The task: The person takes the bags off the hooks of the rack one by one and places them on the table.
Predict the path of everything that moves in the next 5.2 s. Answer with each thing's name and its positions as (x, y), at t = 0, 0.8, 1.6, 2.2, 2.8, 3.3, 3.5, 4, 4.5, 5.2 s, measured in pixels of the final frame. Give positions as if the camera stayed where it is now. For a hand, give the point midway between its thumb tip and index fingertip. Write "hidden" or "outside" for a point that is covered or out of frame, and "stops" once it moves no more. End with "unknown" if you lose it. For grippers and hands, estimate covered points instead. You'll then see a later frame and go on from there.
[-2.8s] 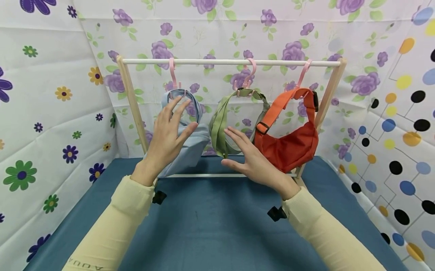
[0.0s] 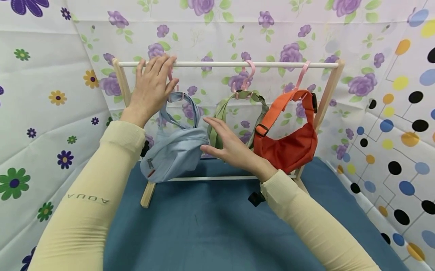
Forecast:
light blue bag: (175, 151) (175, 151) (175, 151) (175, 151) (175, 151) (175, 152) (175, 153) (177, 153) (181, 152) (185, 147)

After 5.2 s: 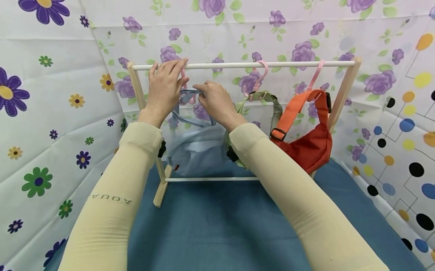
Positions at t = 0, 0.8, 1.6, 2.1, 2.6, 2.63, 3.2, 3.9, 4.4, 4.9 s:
light blue bag: (197, 148) (199, 146) (199, 144) (198, 148) (197, 151) (197, 152) (199, 156) (198, 162) stops
left hand: (186, 70) (186, 68) (187, 67) (186, 67) (187, 68) (187, 68) (186, 68) (182, 73) (173, 100) (171, 131)
right hand: (195, 92) (190, 89) (187, 88) (189, 92) (192, 96) (192, 96) (193, 104) (192, 108) stops

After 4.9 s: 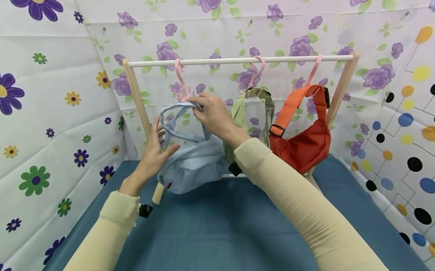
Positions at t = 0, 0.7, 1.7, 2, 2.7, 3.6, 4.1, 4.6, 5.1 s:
light blue bag: (192, 162) (191, 164) (188, 167) (186, 169) (185, 172) (184, 181) (183, 190) (181, 200) (180, 206)
left hand: (168, 129) (170, 140) (165, 142) (162, 143) (161, 143) (165, 149) (166, 156) (166, 164) (168, 171)
right hand: (188, 105) (190, 105) (190, 115) (195, 124) (201, 145) (202, 159) (203, 163) (203, 170) (203, 177)

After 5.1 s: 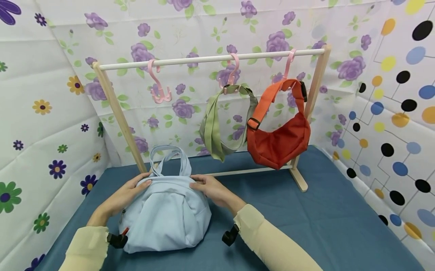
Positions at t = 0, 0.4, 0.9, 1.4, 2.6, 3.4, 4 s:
light blue bag: (165, 210) (165, 212) (164, 218) (164, 222) (164, 226) stops
left hand: (151, 175) (151, 178) (151, 184) unknown
right hand: (188, 178) (187, 180) (185, 185) (185, 189) (186, 193) stops

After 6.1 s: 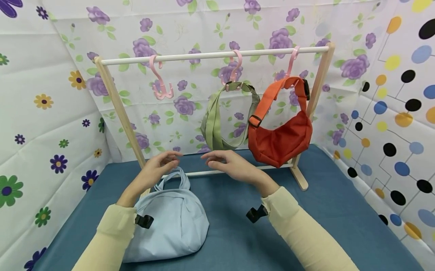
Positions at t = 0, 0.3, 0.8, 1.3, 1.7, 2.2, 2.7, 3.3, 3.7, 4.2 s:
left hand: (179, 157) (183, 154) (187, 146) (192, 137) (197, 132) (201, 123) (206, 120) (209, 114) (208, 109) (210, 102)
right hand: (203, 160) (211, 153) (226, 141) (237, 129) (240, 119) (242, 108) (246, 98) (246, 86) (241, 76) (233, 67)

